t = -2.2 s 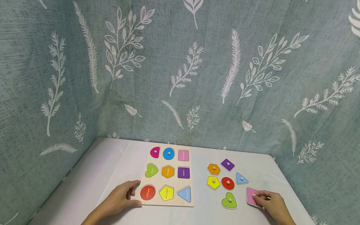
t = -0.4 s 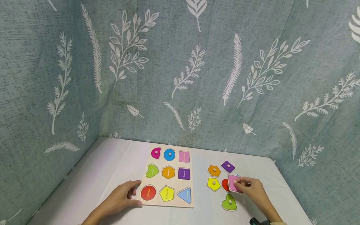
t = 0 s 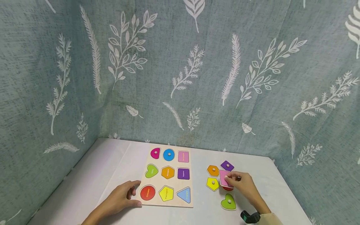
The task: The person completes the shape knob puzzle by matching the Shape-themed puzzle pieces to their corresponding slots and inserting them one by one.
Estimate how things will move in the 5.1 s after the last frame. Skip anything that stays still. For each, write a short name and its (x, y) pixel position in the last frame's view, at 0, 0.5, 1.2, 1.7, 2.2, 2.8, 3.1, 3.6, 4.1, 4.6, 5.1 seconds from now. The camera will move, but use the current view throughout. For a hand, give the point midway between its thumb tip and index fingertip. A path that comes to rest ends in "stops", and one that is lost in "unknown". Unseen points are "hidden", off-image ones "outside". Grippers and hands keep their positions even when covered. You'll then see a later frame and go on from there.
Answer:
pink rectangle puzzle piece: (226, 179) (218, 175) (207, 168) (200, 166) (193, 164) (188, 161) (186, 160) (184, 158) stops
right hand: (220, 176) (213, 172) (202, 167) (195, 165) (188, 163) (183, 160) (181, 158) (179, 157) stops

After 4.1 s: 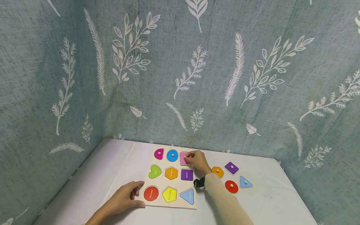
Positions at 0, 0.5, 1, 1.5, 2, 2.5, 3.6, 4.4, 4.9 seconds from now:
right hand: (181, 157) (182, 156) (182, 156) (184, 156) (193, 158) (207, 171) (226, 198) (227, 203) (226, 202)

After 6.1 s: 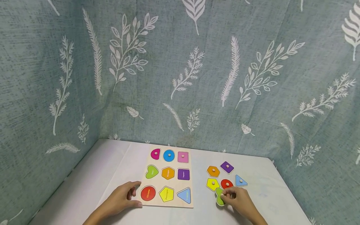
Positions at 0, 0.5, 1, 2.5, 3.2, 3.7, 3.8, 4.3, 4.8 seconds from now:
green heart puzzle piece: (221, 197) (212, 191) (203, 187) (184, 179) (175, 177) (167, 176) (166, 175) (158, 174) (153, 173)
right hand: (217, 196) (208, 190) (199, 186) (180, 178) (171, 176) (164, 175) (162, 174) (155, 173) (150, 172)

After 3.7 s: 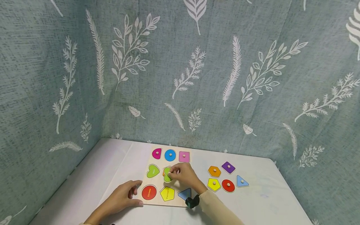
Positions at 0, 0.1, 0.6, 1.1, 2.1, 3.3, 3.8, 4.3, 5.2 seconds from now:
green heart puzzle piece: (168, 175) (167, 174) (159, 173) (154, 172) stops
right hand: (165, 174) (163, 173) (156, 172) (151, 171) (148, 170) (171, 166) (189, 165) (205, 168) (211, 171)

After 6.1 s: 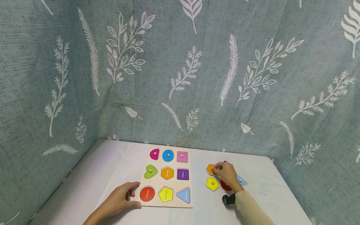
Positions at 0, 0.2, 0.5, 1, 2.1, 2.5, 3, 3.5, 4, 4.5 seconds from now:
orange hexagon puzzle piece: (212, 169) (211, 168) (210, 169) (204, 169) (190, 168) (183, 169) (175, 171) (168, 172) stops
right hand: (208, 168) (207, 168) (205, 168) (200, 168) (186, 167) (179, 168) (171, 170) (165, 171) stops

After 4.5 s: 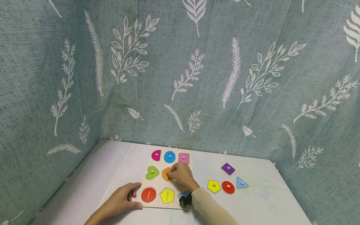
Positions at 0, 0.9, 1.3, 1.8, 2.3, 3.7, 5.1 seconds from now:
right hand: (164, 173) (165, 174) (168, 173) (186, 172) (202, 176) (225, 170) (224, 168)

